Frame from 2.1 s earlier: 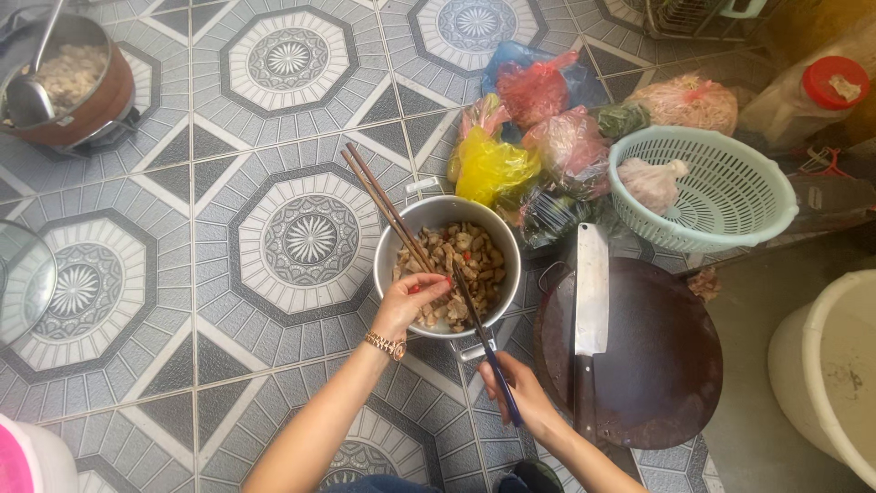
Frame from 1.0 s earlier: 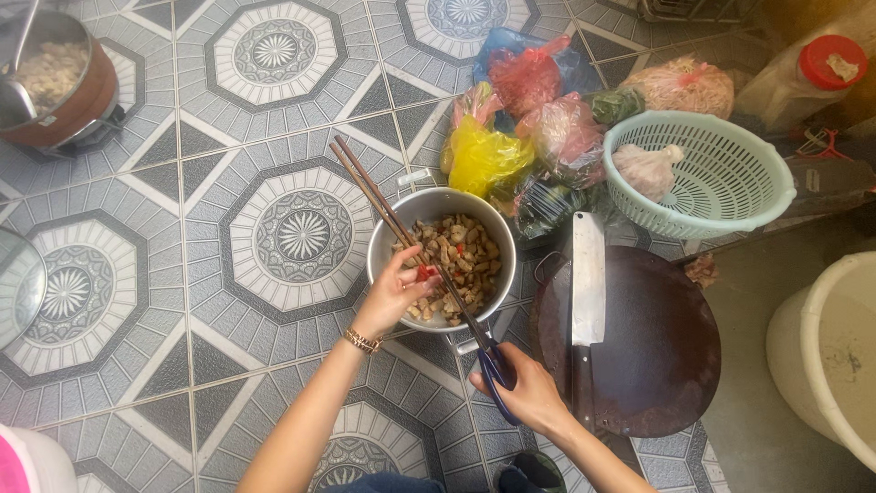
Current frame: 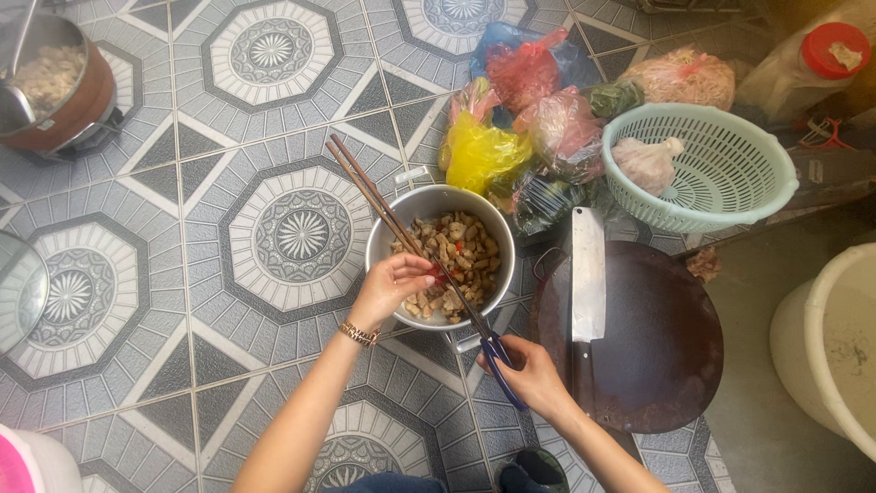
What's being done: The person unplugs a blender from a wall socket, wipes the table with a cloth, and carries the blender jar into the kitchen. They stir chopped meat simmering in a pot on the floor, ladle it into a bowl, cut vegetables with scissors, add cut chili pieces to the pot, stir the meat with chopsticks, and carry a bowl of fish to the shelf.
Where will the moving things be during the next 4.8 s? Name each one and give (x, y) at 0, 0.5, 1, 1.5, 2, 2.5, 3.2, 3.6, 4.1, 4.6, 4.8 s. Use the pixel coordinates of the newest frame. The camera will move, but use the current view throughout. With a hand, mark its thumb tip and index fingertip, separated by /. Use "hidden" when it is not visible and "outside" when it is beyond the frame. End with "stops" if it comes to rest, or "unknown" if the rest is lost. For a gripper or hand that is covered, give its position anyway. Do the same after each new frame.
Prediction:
blue-handled scissors: (486, 336) (483, 339) (481, 343) (481, 342) (482, 345) (482, 343) (551, 345) (660, 344) (626, 319) hidden hidden
aluminum pot of meat with two handles: (441, 257) (441, 257) (441, 257) (441, 257) (441, 257) (441, 257) (441, 257) (441, 257) (414, 248) (396, 228) (353, 236)
left hand: (431, 283)/(429, 270) (435, 283)/(434, 271) (431, 277)/(428, 264) (429, 276)/(429, 270) (426, 274)/(422, 265) (425, 272)/(423, 263) (418, 278)/(417, 258) (419, 334)/(415, 353) (400, 319)/(410, 312) (353, 282)/(360, 278) (311, 293)/(319, 289)
right hand: (480, 360)/(486, 360) (474, 360)/(478, 363) (477, 365)/(475, 361) (477, 361)/(475, 362) (476, 364)/(474, 362) (478, 361)/(476, 361) (536, 357)/(544, 347) (649, 375)/(680, 372) (620, 330)/(623, 319) (534, 275)/(536, 270) (493, 259)/(496, 253)

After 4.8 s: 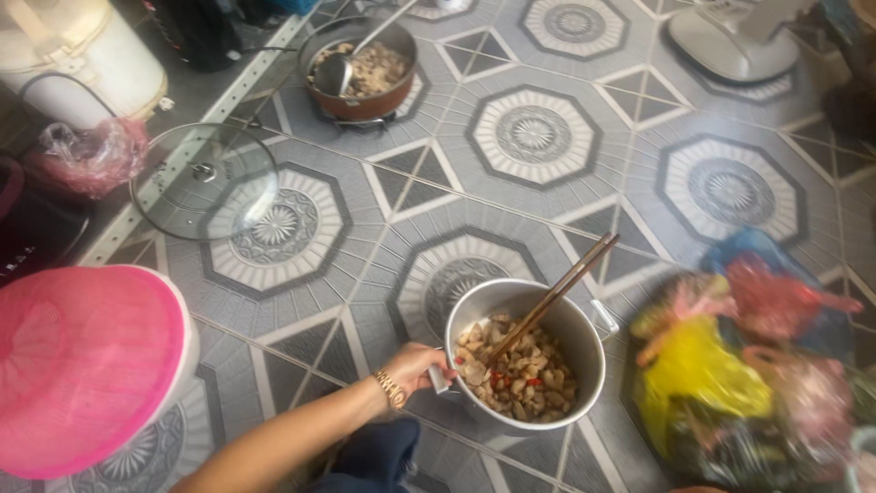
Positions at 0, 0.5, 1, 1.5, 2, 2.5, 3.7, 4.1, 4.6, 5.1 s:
aluminum pot of meat with two handles: (524, 353) (358, 222) (334, 212) (282, 189) stops
pair of long wooden chopsticks: (553, 294) (553, 294) (553, 294) (553, 294) (553, 294) (553, 294) (250, 195) (222, 227) (252, 218) (332, 180)
long-handled metal spatula: (372, 36) (372, 36) (372, 36) (372, 36) (388, 38) outside (304, 44) (207, 103) (187, 144) (173, 80)
left hand: (445, 363)/(452, 362) (328, 283)/(331, 278) (333, 285)/(340, 286) (284, 254)/(289, 244) (364, 188)/(363, 190) (370, 185)/(362, 191) (241, 177)/(232, 178) (193, 202)/(188, 198) (221, 185)/(214, 181) (313, 162)/(305, 165)
right hand: (630, 458)/(633, 451) (546, 356)/(550, 344) (442, 195)/(445, 189) (419, 83)/(429, 83) (413, 45)/(401, 28) (456, 18)/(429, 17) (340, 80)/(318, 88) (233, 136)/(230, 135) (232, 183)/(210, 180) (317, 162)/(306, 161)

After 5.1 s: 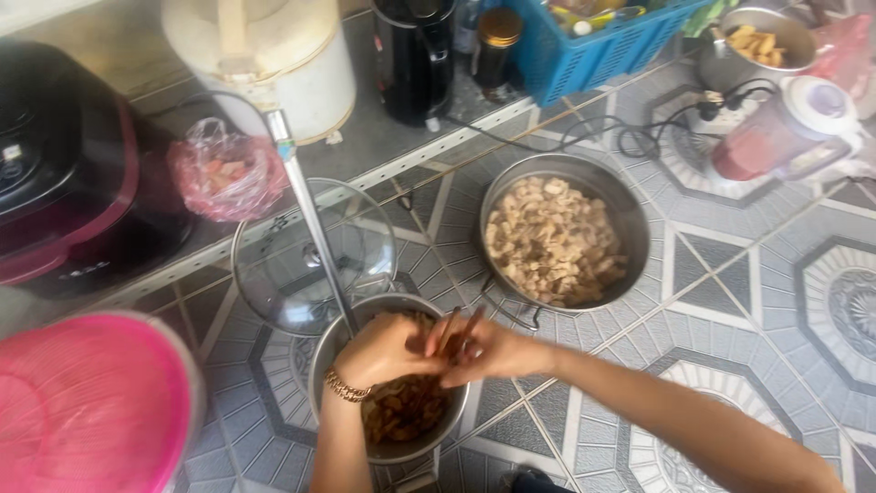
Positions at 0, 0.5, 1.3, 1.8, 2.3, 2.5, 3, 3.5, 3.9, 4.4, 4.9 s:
pair of long wooden chopsticks: (456, 337) (676, 286) (644, 282) (655, 286) (590, 311) (692, 280) (651, 292) (577, 297) (743, 289) (737, 329) (676, 297)
left hand: (445, 370)/(435, 351) (419, 295)/(418, 273) (504, 320)/(501, 326) (503, 325)/(502, 330) (503, 330)/(503, 333) (504, 328)/(503, 333) (502, 330)/(499, 334) stops
right hand: (448, 381)/(437, 361) (650, 294)/(631, 276) (631, 284)/(623, 274) (624, 279)/(619, 280) (576, 318)/(559, 301) (677, 276)/(671, 272) (610, 290)/(610, 280) (563, 292)/(555, 289) (715, 275)/(711, 280) (656, 325)/(649, 329) (648, 289)/(645, 290)

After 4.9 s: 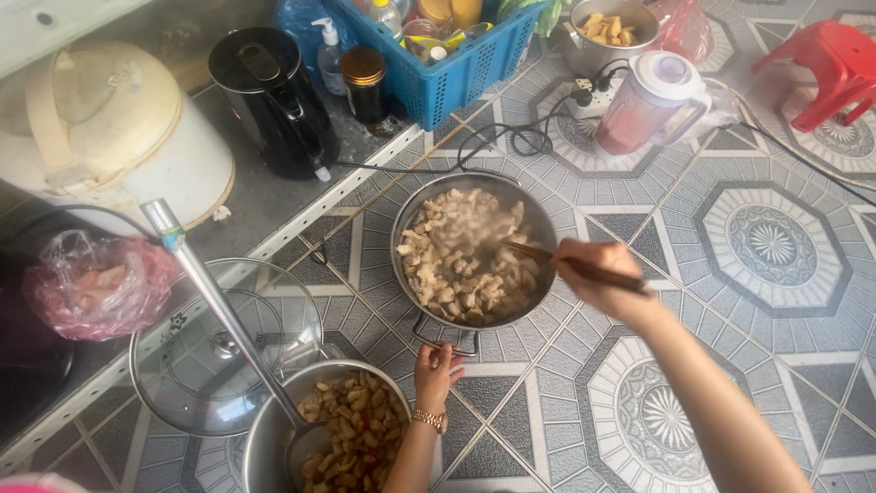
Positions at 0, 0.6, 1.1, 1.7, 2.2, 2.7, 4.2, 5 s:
pair of long wooden chopsticks: (575, 266) (556, 214) (524, 232) (607, 216) (614, 268) (567, 334) (562, 325) (566, 219)
right hand: (558, 263)/(555, 264) (566, 211)/(561, 214) (523, 241)/(511, 231) (591, 217)/(590, 219) (589, 264)/(583, 266) (545, 340)/(544, 342) (551, 334)/(538, 326) (555, 207)/(552, 209)

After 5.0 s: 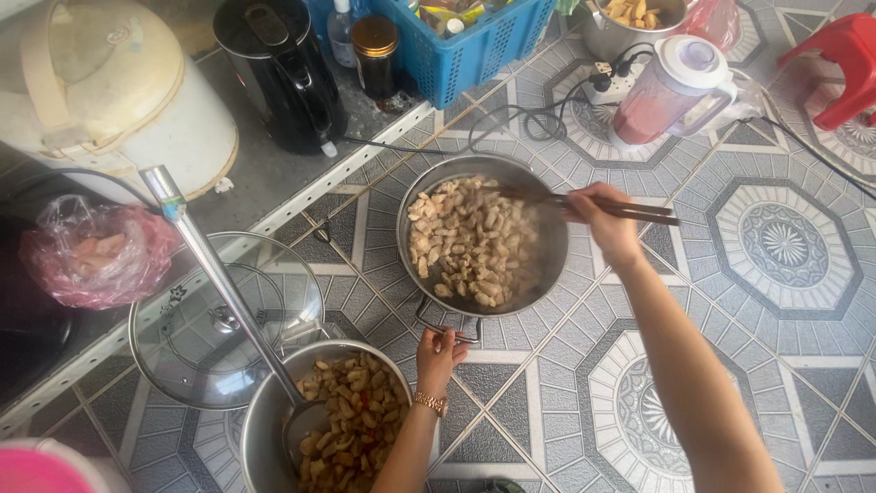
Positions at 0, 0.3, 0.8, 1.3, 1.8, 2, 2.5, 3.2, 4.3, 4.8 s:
pair of long wooden chopsticks: (582, 204) (543, 246) (496, 303) (549, 199) (659, 215) (677, 246) (586, 249) (576, 279) (604, 260) (508, 270)
right hand: (571, 191)/(568, 193) (532, 251)/(529, 251) (493, 307)/(489, 302) (533, 203)/(532, 194) (635, 212)/(637, 219) (655, 239)/(654, 245) (567, 241)/(564, 244) (560, 268)/(556, 270) (582, 261)/(579, 255) (503, 267)/(498, 266)

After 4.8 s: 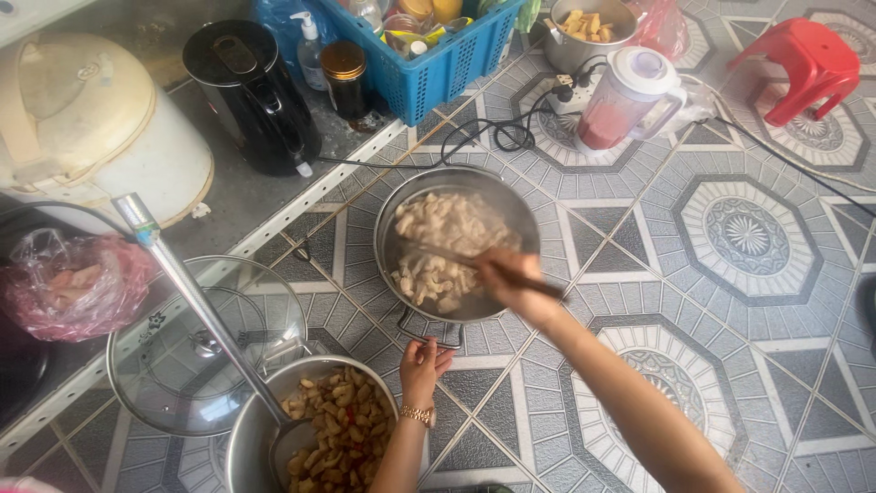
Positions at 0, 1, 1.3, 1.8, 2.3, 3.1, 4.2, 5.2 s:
pair of long wooden chopsticks: (486, 268) (532, 237) (531, 298) (460, 312) (428, 278) stops
long-handled metal spatula: (208, 319) (208, 319) (208, 319) (208, 319) (208, 319) (208, 319) (208, 319) (239, 291)
left hand: (432, 341)/(436, 343) (380, 306)/(356, 295) (388, 316)/(369, 298) (350, 261)/(348, 244) (263, 384)/(261, 378) (340, 377)/(344, 321) (301, 336)/(288, 287) (304, 317)/(289, 299)
right hand: (481, 265)/(476, 265) (514, 240)/(514, 233) (501, 288)/(501, 287) (503, 300)/(463, 288) (451, 382)/(452, 376) (386, 380)/(391, 366) (404, 319)/(401, 310) (401, 350)/(404, 345)

